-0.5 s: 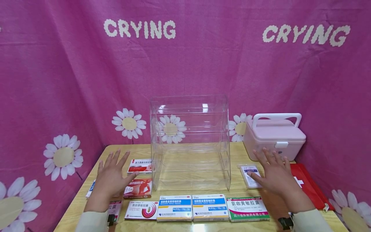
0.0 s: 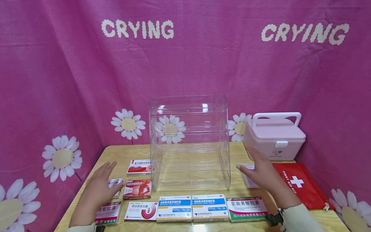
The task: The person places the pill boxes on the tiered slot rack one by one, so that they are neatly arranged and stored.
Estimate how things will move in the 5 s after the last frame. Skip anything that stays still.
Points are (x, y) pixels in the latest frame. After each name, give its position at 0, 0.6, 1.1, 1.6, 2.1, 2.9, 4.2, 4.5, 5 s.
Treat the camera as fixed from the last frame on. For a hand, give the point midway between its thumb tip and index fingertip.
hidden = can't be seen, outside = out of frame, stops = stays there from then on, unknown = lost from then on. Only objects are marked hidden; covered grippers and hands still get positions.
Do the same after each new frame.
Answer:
green, white and pink medicine box: (107, 213) (107, 213) (101, 213) (101, 213) (100, 213) (95, 211) (181, 103) (189, 97) (197, 101)
left hand: (126, 169) (108, 190) (104, 204) (104, 206) (105, 208) (90, 202) (170, 102) (178, 95) (187, 96)
right hand: (240, 154) (226, 148) stops

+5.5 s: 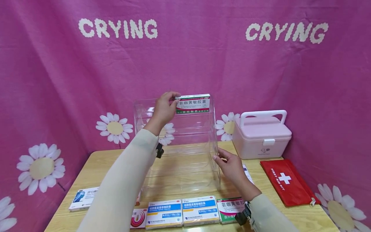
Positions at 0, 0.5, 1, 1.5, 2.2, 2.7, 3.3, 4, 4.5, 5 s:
white medicine box with blue head picture: (87, 198) (87, 198) (87, 198) (87, 198) (87, 197) (87, 197) (82, 198) (81, 200) (82, 193) (89, 158)
left hand: (182, 99) (182, 98) (159, 130) (112, 173) (94, 190) (92, 191) (89, 194) (81, 192) (78, 185) (82, 157)

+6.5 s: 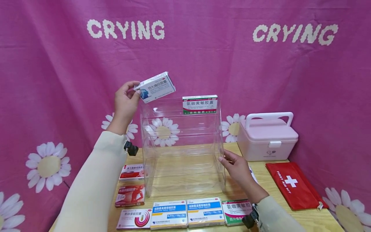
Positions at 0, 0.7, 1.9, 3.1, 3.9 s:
white medicine box with blue head picture: (155, 88) (158, 102) (160, 106) stops
left hand: (144, 89) (150, 96) (151, 100) (132, 166) (133, 169)

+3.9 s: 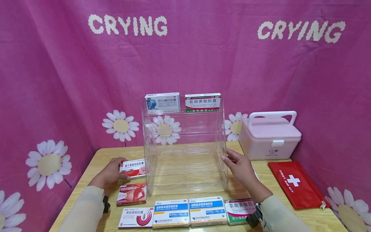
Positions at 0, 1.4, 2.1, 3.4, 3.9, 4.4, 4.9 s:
white medicine box with red stripe: (134, 168) (131, 167) (115, 147) (181, 119) (194, 118) (199, 121) (204, 122)
left hand: (134, 167) (125, 163) (109, 147) (170, 114) (184, 114) (190, 116) (194, 117)

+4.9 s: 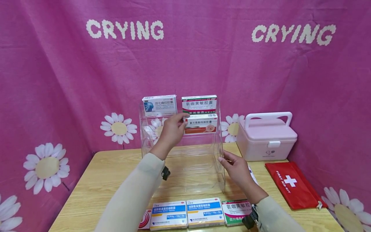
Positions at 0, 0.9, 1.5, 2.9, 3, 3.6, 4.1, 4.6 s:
red-orange medicine box: (130, 196) (130, 196) (130, 196) (127, 193) (126, 193) (124, 191) (118, 183) (113, 149)
left hand: (191, 119) (182, 121) (139, 160) (128, 191) (127, 190) (121, 185) (113, 178) (108, 147)

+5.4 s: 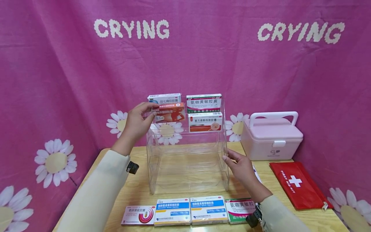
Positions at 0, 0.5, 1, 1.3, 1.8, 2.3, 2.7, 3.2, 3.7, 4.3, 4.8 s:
red-orange medicine box: (169, 113) (168, 118) (169, 122) stops
white medicine box with pink rings: (138, 215) (138, 215) (138, 215) (138, 215) (138, 215) (138, 215) (138, 215) (138, 214) (136, 210) (134, 198) (130, 195)
left hand: (161, 109) (162, 113) (163, 114) (163, 116) (162, 117) (147, 133) (144, 171) (141, 206) (137, 206) (130, 190) (126, 189)

